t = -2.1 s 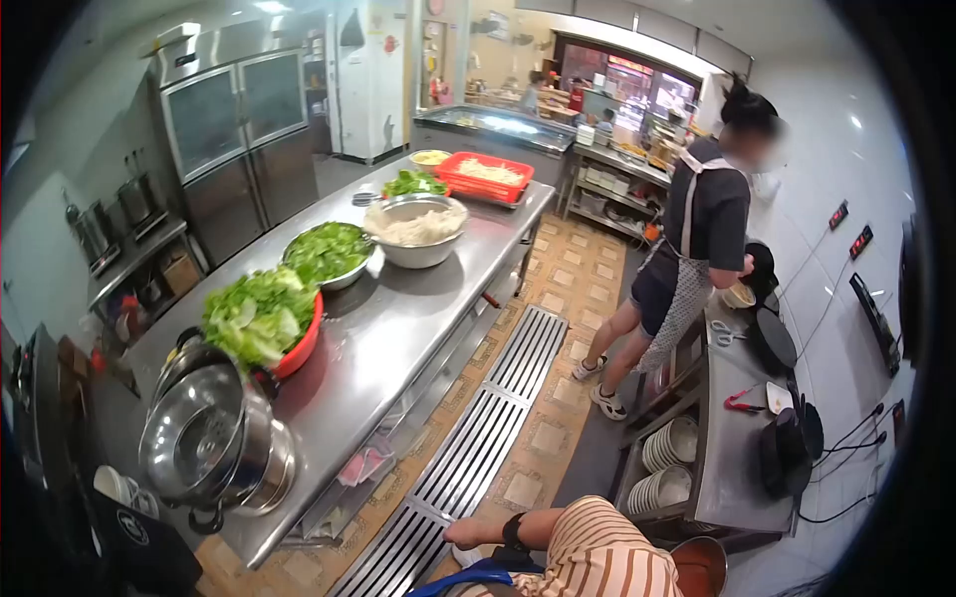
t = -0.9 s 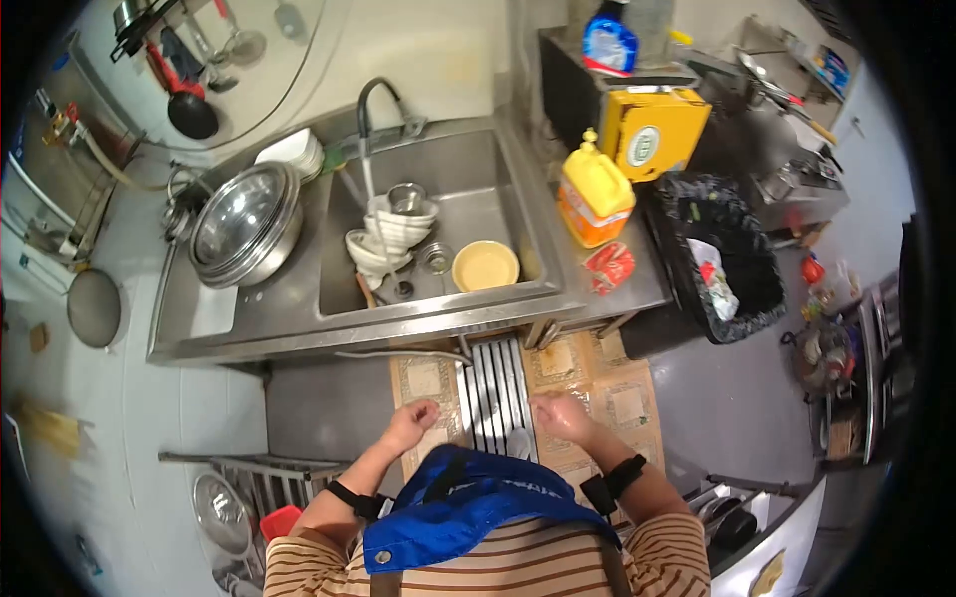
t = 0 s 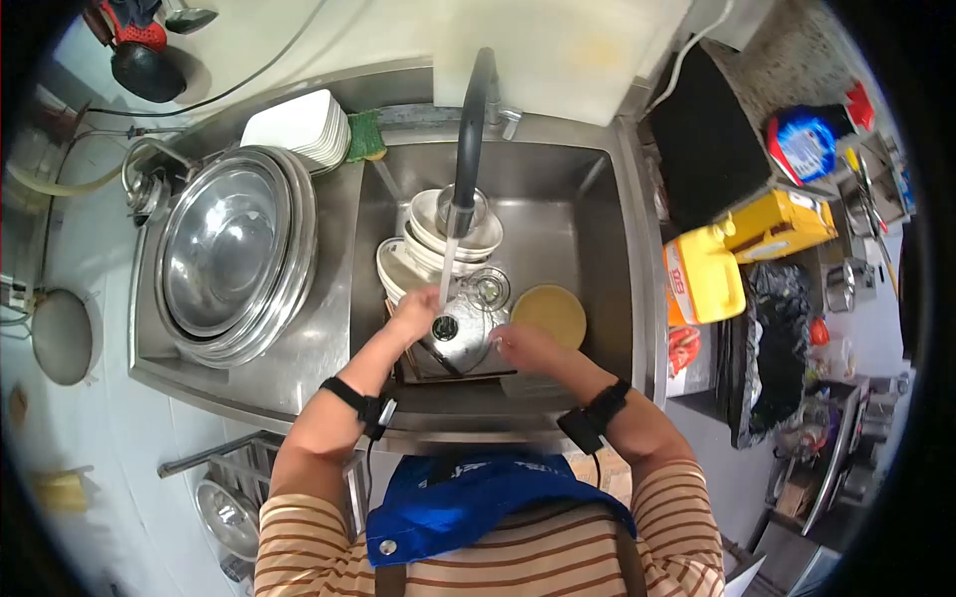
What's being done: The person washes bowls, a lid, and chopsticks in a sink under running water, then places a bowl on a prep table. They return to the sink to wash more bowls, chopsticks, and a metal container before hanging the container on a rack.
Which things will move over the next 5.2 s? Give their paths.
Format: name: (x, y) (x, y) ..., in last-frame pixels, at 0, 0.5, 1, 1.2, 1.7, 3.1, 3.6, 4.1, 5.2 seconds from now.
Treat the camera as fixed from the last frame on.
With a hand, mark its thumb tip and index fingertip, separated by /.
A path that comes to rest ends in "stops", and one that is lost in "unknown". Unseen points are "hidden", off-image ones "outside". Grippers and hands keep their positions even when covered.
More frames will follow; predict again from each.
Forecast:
glass pot lid with black knob: (447, 328) (447, 328) (455, 335) (468, 320) (440, 310) (455, 312) (469, 285) (448, 334) (513, 447)
left hand: (444, 302)/(447, 297) (457, 342)/(446, 314) (464, 340)/(455, 328) (460, 315)/(466, 319) (396, 316)/(405, 315) (427, 342)/(445, 311) (470, 334)/(466, 293) (397, 328)/(371, 307) (517, 471)/(538, 465)
right hand: (504, 347)/(495, 338) (488, 316)/(494, 296) (476, 321)/(480, 315) (487, 330)/(485, 322) (475, 329)/(491, 297) (465, 302)/(471, 285) (491, 337)/(485, 292) (503, 365)/(477, 328) (515, 448)/(521, 444)

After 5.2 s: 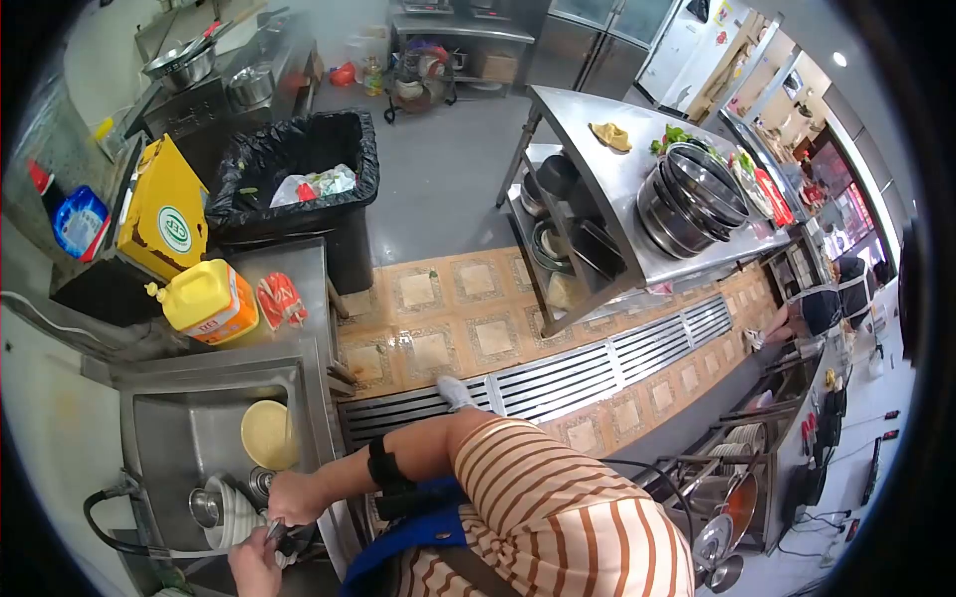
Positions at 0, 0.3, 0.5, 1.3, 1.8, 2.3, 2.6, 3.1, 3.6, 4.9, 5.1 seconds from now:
glass pot lid with black knob: (275, 534) (294, 478) (321, 415) (503, 193) (577, 211) (589, 241) (593, 248) (594, 242) hidden hidden hidden
clear plastic container: hidden hidden hidden hidden hidden hidden hidden hidden hidden (263, 474) (242, 501)
left hand: (267, 547)/(271, 524) (287, 486)/(292, 470) (316, 412)/(315, 405) (414, 286)/(415, 275) (414, 344)/(417, 348) (427, 329)/(422, 330) (418, 351)/(413, 350) (422, 345)/(419, 346) (424, 337)/(420, 335) (242, 554)/(241, 551) (262, 556)/(264, 553)
right hand: (294, 521)/(292, 515) (310, 477)/(309, 470) (331, 418)/(331, 413) (528, 211)/(528, 211) (587, 218)/(587, 220) (590, 227)/(584, 227) (594, 228)/(590, 231) (597, 219)/(592, 223) (550, 225)/(551, 228) (284, 442)/(285, 439) (261, 466)/(264, 460)

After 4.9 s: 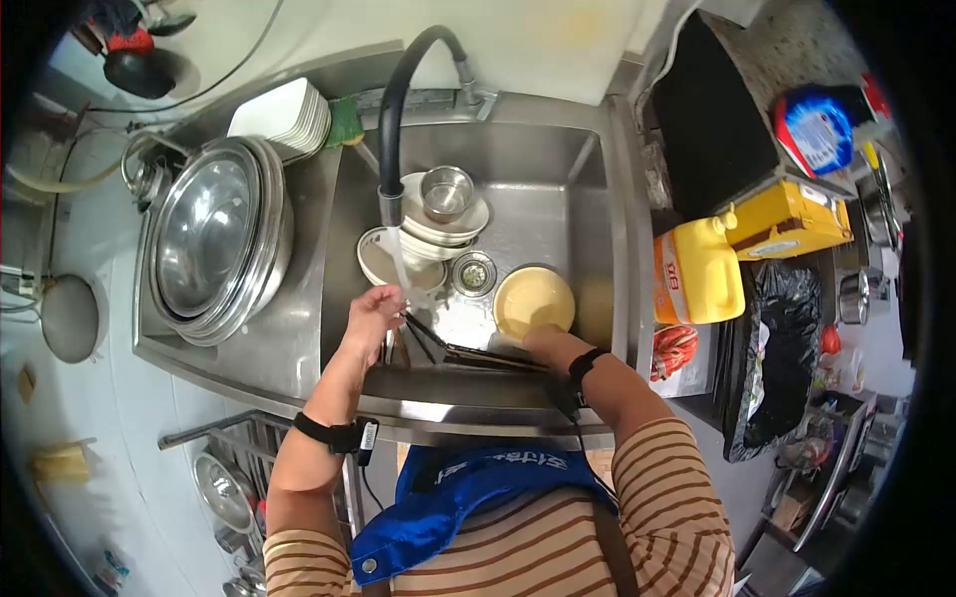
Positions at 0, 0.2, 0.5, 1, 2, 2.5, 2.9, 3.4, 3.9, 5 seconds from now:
clear plastic container: (505, 343) (480, 325) (414, 310) (405, 277) (415, 328) (410, 562) outside outside outside outside
left hand: (398, 297)/(402, 291) (395, 310)/(398, 308) (378, 266)/(417, 283) (390, 286)/(391, 275) (359, 346)/(361, 332) (394, 434)/(407, 414) unknown
right hand: (532, 350)/(534, 347) (512, 328)/(516, 327) (411, 306)/(414, 291) (398, 288)/(416, 260) (450, 330)/(445, 319) (471, 427)/(470, 421) unknown

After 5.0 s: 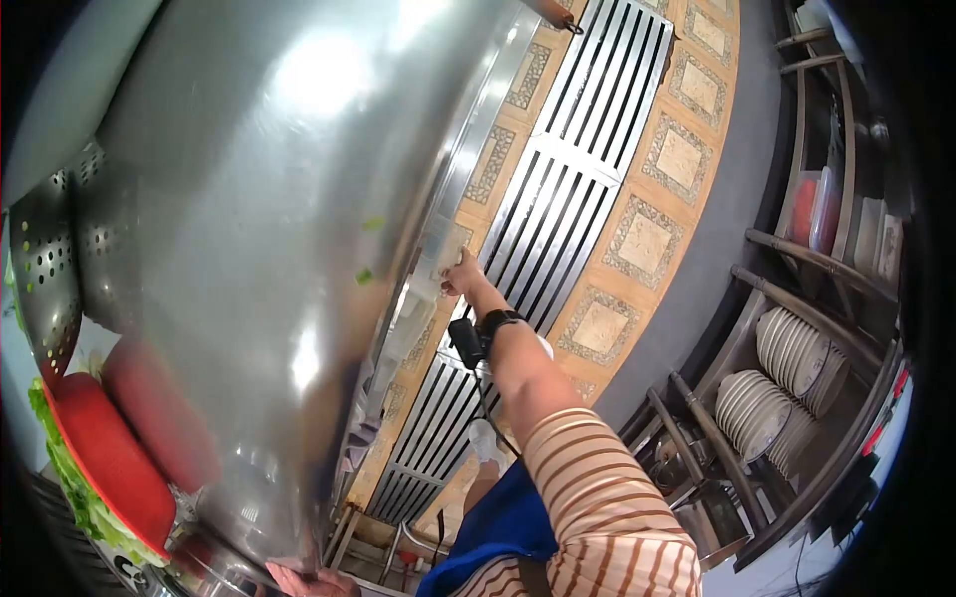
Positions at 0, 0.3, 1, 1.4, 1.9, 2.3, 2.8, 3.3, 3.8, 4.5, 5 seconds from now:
yellow bowl: (348, 596) (348, 596) (348, 596) (348, 596) (348, 596) (348, 596) (348, 596) (348, 596) (349, 596) (367, 590) outside
left hand: (315, 565)/(280, 564) (311, 572)/(279, 570) outside outside outside outside outside outside outside outside outside
right hand: (444, 272)/(447, 262) (489, 342)/(493, 341) (522, 534)/(522, 521) outside outside outside outside outside outside outside outside

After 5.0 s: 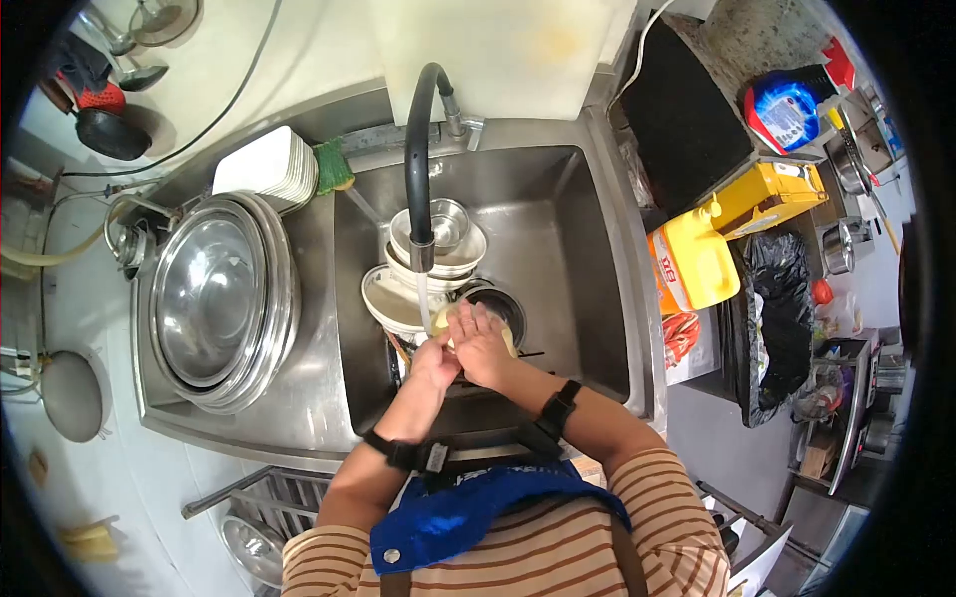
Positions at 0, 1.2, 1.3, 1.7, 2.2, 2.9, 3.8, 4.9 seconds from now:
yellow bowl: (471, 331) (454, 308) (447, 292) (433, 315) (429, 324) (399, 310) (347, 379) (384, 379)
shallow steel bowl: (496, 315) (496, 315) (496, 315) (496, 315) (496, 315) (510, 322) (396, 333) (476, 367)
left hand: (445, 326)/(453, 320) (436, 319)/(431, 313) (446, 333)/(454, 325) (402, 347)/(401, 312) (377, 321)/(393, 313) (382, 310)/(390, 305) (315, 388)/(323, 378) (376, 435)/(379, 426)
right hand: (459, 348)/(454, 315) (484, 328)/(478, 311) (480, 316)/(473, 305) (462, 316)/(459, 293) (482, 337)/(471, 305) (477, 339)/(485, 333) (406, 303)/(402, 287) (530, 359)/(526, 324)

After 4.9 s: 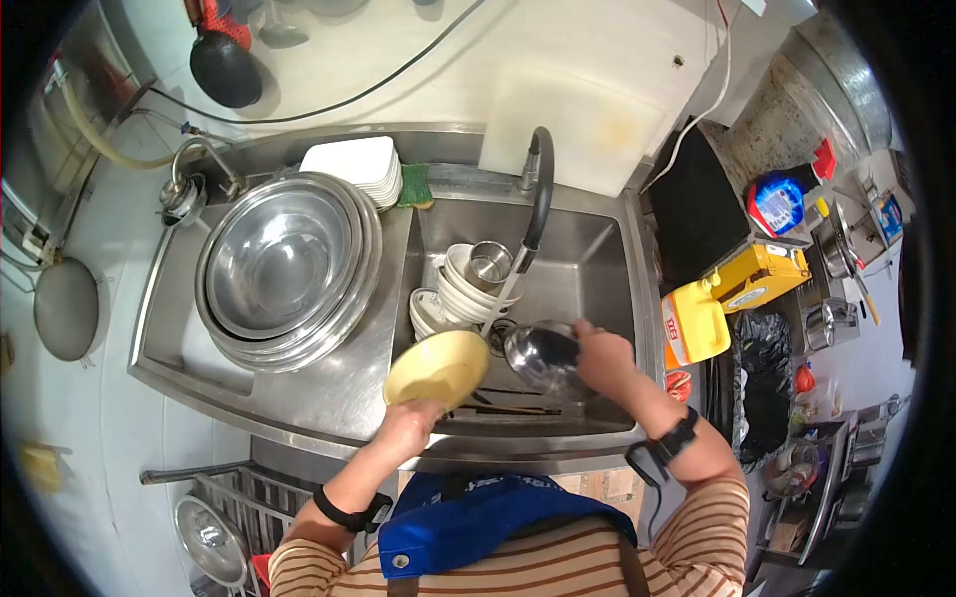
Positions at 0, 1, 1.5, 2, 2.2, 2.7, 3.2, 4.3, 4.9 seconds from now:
yellow bowl: (436, 373) (580, 416) (564, 443) (591, 488) (632, 527) (717, 590) (727, 546) outside outside
shallow steel bowl: (544, 355) (602, 378) hidden hidden hidden hidden (722, 592) hidden hidden
left hand: (431, 415)/(436, 406) (532, 364)/(528, 355) (607, 405)/(605, 394) (593, 403)/(591, 388) (587, 415)/(584, 400) (705, 516)/(702, 490) (736, 531)/(736, 535) (673, 555)/(663, 553) (561, 538)/(559, 537)
right hand: (582, 357)/(580, 331) (582, 391)/(570, 386) (591, 519)/(588, 517) (604, 567)/(604, 559) (609, 584)/(608, 577) (633, 575)/(625, 572) outside/(728, 594) outside (711, 509)/(710, 506)

